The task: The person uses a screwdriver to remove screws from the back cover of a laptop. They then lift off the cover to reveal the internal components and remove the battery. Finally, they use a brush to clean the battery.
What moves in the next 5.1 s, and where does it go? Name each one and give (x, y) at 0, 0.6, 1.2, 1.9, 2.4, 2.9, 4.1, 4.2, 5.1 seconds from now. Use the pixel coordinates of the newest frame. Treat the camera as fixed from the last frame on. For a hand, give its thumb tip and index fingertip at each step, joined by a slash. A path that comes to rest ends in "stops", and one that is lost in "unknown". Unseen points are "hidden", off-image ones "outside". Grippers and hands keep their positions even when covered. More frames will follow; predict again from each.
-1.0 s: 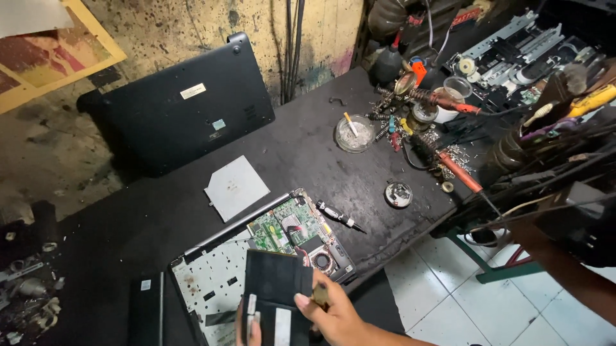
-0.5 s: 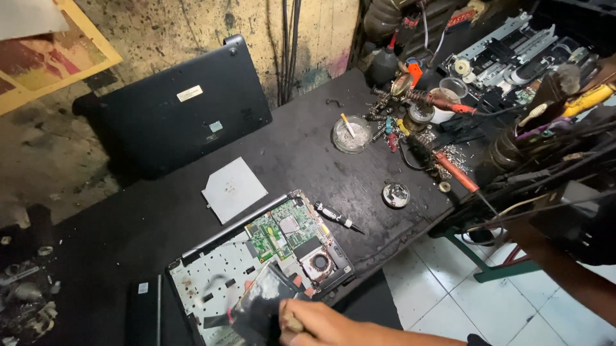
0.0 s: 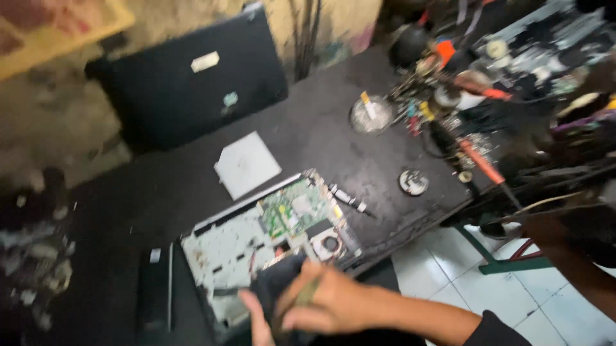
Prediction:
black laptop battery: (284, 288) (292, 293) (284, 281) (255, 261) (273, 267) (293, 295) (289, 275) (297, 293) (284, 282)
wooden-handled brush: (299, 300) (307, 254) (333, 256) (351, 256) (299, 292) (301, 275) (302, 289) (300, 261) (335, 233)
right hand: (289, 319)/(280, 309) (285, 276)/(277, 262) (311, 251)/(309, 253) (328, 266)/(321, 251) (281, 303)/(275, 290) (279, 272)/(278, 267) (276, 301)/(277, 298) (277, 276)/(273, 273) (318, 231)/(310, 236)

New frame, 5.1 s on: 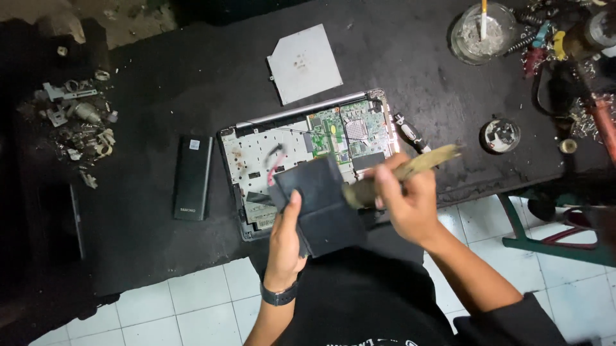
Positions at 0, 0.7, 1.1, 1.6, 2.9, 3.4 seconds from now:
black laptop battery: (321, 206) (285, 188) (291, 191) (306, 190) (288, 201) (322, 213)
wooden-handled brush: (398, 173) (386, 223) (391, 178) (346, 267) (365, 212) (358, 190)
left hand: (292, 194)/(307, 189) (252, 197)/(271, 173) (256, 192)/(279, 173) (255, 216)/(291, 168) (238, 194)/(293, 162) (258, 199)/(277, 193)
right hand: (379, 166)/(366, 169) (365, 220)/(356, 208) (375, 186)/(359, 184) (333, 233)/(329, 220) (344, 213)/(336, 202) (329, 198)/(319, 187)

